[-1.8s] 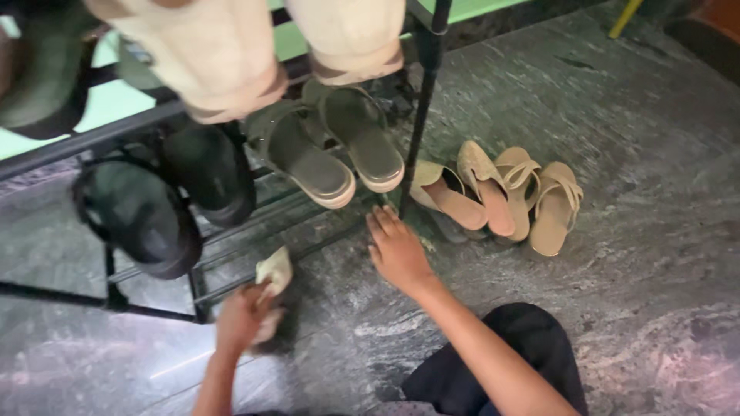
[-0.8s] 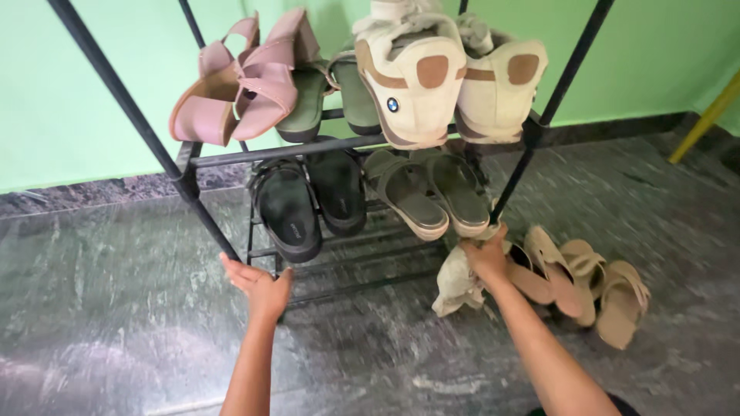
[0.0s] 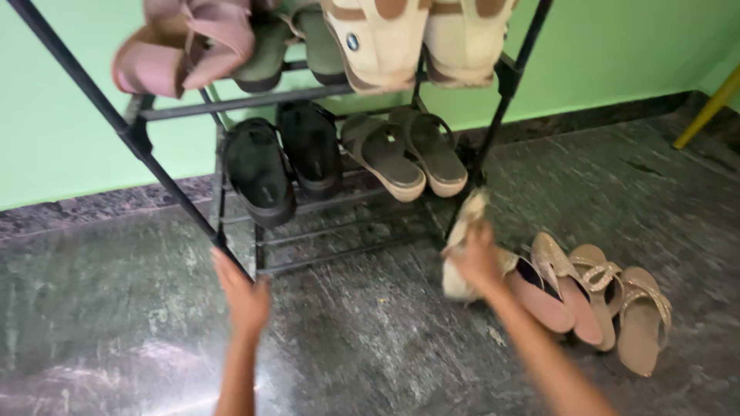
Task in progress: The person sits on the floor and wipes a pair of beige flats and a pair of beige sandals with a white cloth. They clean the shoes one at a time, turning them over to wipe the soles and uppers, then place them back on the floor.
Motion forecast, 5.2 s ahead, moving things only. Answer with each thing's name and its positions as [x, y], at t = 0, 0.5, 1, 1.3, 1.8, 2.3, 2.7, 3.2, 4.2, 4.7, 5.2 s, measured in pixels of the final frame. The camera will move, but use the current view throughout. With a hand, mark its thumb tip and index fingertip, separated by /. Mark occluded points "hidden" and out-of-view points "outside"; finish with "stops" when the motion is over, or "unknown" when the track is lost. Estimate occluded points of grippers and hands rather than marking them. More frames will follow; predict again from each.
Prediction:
white cloth: [462, 252] [405, 235] [433, 230] [445, 226] [439, 234] [387, 260] [354, 224] [397, 279] [446, 355] [476, 371] [479, 344]
beige perforated pointed flat: [564, 285] [564, 285] [564, 285] [564, 285] [564, 285] [564, 285] [564, 285] [564, 285] [554, 259] [559, 247] [428, 329]
beige perforated pointed flat: [534, 294] [534, 294] [534, 294] [534, 294] [534, 294] [534, 294] [534, 294] [534, 294] [498, 256] [503, 239] [367, 310]
black metal shoe rack: [330, 144] [321, 129] stops
left hand: [265, 279]/[217, 254] [380, 375]/[333, 318] [381, 374]/[332, 318] [381, 374]/[332, 318] [380, 375]/[333, 322] [385, 378]/[338, 320] [380, 377]/[333, 319] [383, 371]/[332, 314] [538, 271]/[526, 260] [519, 244]/[508, 250] [386, 306]/[373, 310]
right hand: [446, 253]/[474, 215] [392, 221]/[387, 207] [416, 223]/[418, 212] [423, 219]/[428, 214] [421, 226]/[420, 218] [382, 234]/[392, 224] [328, 211]/[330, 175] [410, 262]/[396, 226] [477, 365]/[480, 332] [468, 367]/[467, 333] [485, 346]/[499, 307]

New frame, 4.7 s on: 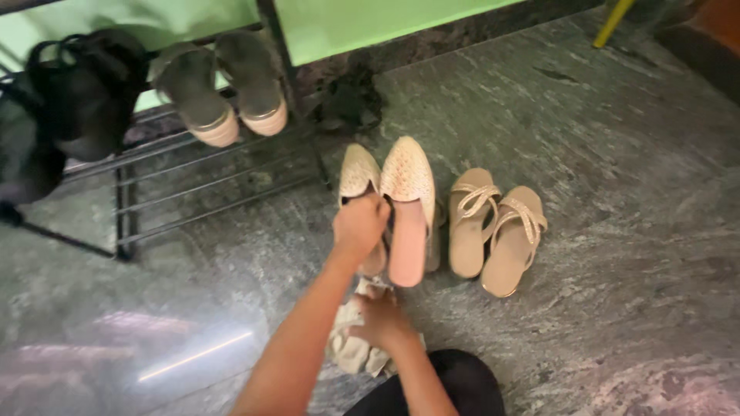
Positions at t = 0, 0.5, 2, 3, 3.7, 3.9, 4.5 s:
white cloth: [358, 335] [354, 311] [332, 395] outside outside [243, 415] [256, 408]
beige perforated pointed flat: [407, 208] [239, 323] outside stops
beige perforated pointed flat: [361, 202] [202, 296] [159, 388] stops
left hand: [385, 204]/[380, 210] [240, 287]/[231, 292] outside/[219, 392] [240, 410]/[239, 353] outside/[213, 391] [209, 387]/[205, 363] outside/[222, 368]
right hand: [349, 333]/[354, 298] [357, 313]/[375, 270] [291, 354]/[283, 345] outside/[238, 356] outside/[242, 348] [264, 375]/[267, 339] outside/[239, 349]

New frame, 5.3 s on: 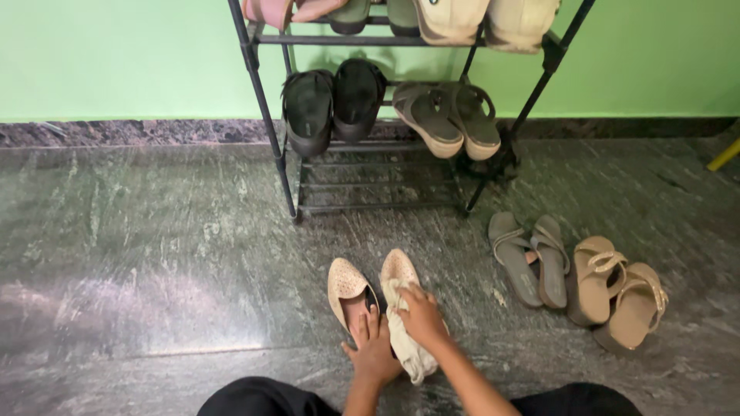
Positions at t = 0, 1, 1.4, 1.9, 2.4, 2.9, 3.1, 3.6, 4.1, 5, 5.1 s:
white cloth: [407, 335] [411, 340] [446, 379] [428, 362] [505, 321] [485, 335] [484, 329] [485, 323] [476, 324] [485, 333] [487, 329]
beige perforated pointed flat: [399, 283] [396, 286] [393, 303] [395, 302] [438, 299] [463, 305] [469, 332] [453, 315] [448, 313] [453, 318] [455, 318]
beige perforated pointed flat: [351, 300] [351, 300] [351, 300] [351, 300] [371, 287] stops
left hand: [410, 356]/[382, 312] [390, 347]/[385, 324] [413, 357]/[381, 306] [410, 358]/[380, 307] [389, 335]/[392, 302] [397, 335]/[416, 320] [421, 353]/[423, 311] [422, 335]/[412, 308] [423, 335]/[414, 308] [423, 340]/[411, 314] [424, 340]/[412, 315]
right hand: [398, 310]/[399, 288] [405, 326]/[390, 296] [428, 361]/[400, 343] [418, 347]/[401, 324] [525, 305]/[511, 293] [500, 317]/[505, 299] [487, 325]/[489, 294] [493, 328]/[476, 301] [484, 330]/[463, 301] [494, 334]/[474, 309] [495, 331]/[477, 307]

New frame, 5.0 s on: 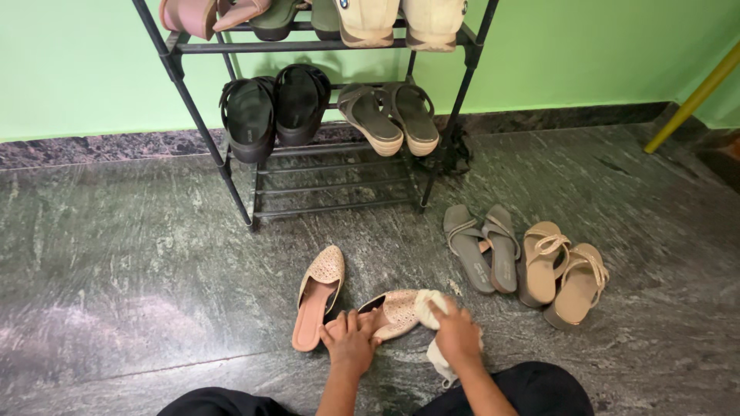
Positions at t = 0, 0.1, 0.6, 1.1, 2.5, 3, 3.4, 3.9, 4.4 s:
white cloth: [437, 328] [439, 325] [435, 328] [434, 327] [444, 323] [425, 345] [438, 320] [446, 325] [409, 338]
beige perforated pointed flat: [382, 317] [383, 316] [384, 316] [382, 317] [383, 314] [373, 322] [379, 304] [390, 293] [378, 315]
left hand: [379, 341]/[368, 316] [379, 341]/[368, 317] [379, 339]/[368, 313] [378, 341]/[371, 312] [384, 334]/[374, 306] [398, 304]/[390, 307] [384, 281]/[387, 281] [406, 290]/[398, 293] [388, 336]/[383, 326]
right hand: [445, 329]/[426, 305] [446, 326]/[429, 303] [442, 329]/[424, 303] [443, 330]/[426, 302] [446, 321]/[441, 297] [422, 339]/[410, 310] [443, 304]/[454, 281] [452, 307]/[466, 287] [418, 345]/[397, 318]

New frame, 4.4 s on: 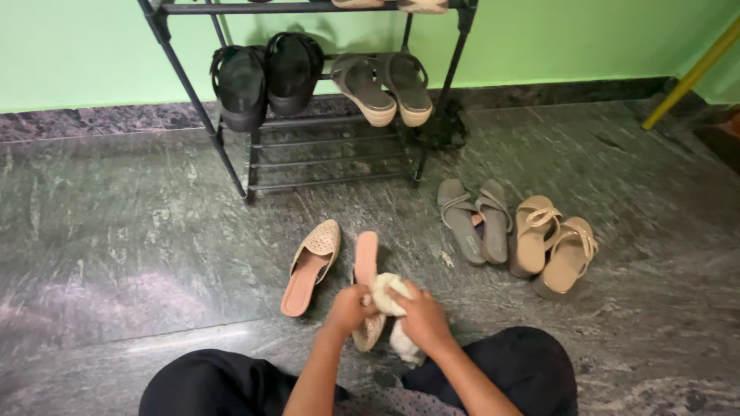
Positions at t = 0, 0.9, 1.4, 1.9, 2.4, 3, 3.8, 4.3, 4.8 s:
white cloth: [397, 310] [399, 317] [394, 288] [448, 259] [453, 294] [427, 264] [446, 202] [353, 312] [398, 295]
beige perforated pointed flat: [367, 289] [358, 302] [366, 292] [372, 286] [374, 285] [360, 259] [331, 256] [328, 212] [340, 198]
left hand: [377, 309]/[372, 299] [351, 319]/[356, 270] [347, 316]/[351, 271] [346, 319]/[351, 274] [348, 313]/[366, 279] [376, 257]/[359, 265] [314, 245]/[320, 241] [315, 185]/[326, 206] [353, 220]/[334, 179]
right hand: [405, 316]/[385, 291] [391, 305]/[368, 300] [369, 291]/[366, 286] [436, 255]/[433, 249] [460, 284]/[449, 263] [447, 283]/[436, 239] [462, 209]/[450, 165] [378, 340]/[332, 290] [410, 303]/[383, 259]

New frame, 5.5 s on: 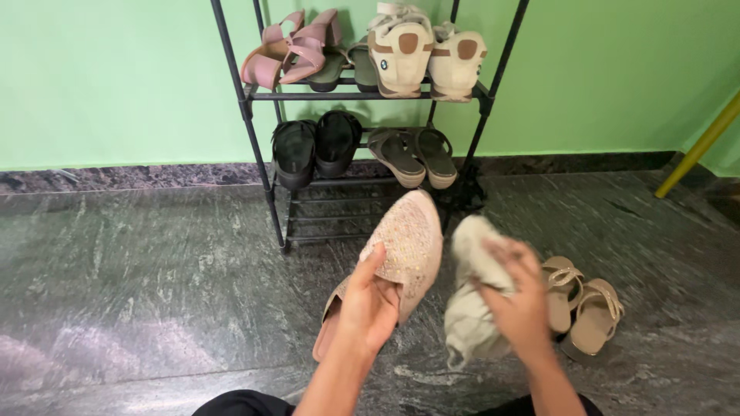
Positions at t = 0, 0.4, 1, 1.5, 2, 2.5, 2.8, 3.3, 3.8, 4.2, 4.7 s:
white cloth: [474, 289] [437, 283] [433, 271] [413, 309] [410, 274] [428, 274] [404, 339] [409, 305] [405, 359] [451, 300] [445, 302]
beige perforated pointed flat: [402, 252] [406, 236] [395, 239] [376, 240] [372, 246] [384, 262] [358, 262] [364, 265] [371, 318] [351, 324] [347, 326]
left hand: [379, 247]/[394, 234] [366, 235]/[408, 222] [358, 235]/[394, 223] [332, 239]/[369, 221] [332, 241]/[368, 226] [348, 247]/[383, 239] [316, 246]/[347, 233] [326, 242]/[353, 232] [350, 284]/[384, 274] [320, 288]/[368, 275] [317, 294]/[364, 282]
right hand: [469, 283]/[478, 241] [455, 305]/[427, 256] [452, 289]/[420, 261] [422, 309]/[418, 272] [418, 301]/[429, 243] [449, 287]/[445, 236] [422, 344]/[397, 311] [405, 326]/[397, 298] [428, 395]/[425, 375] [468, 330]/[464, 290] [460, 330]/[453, 285]

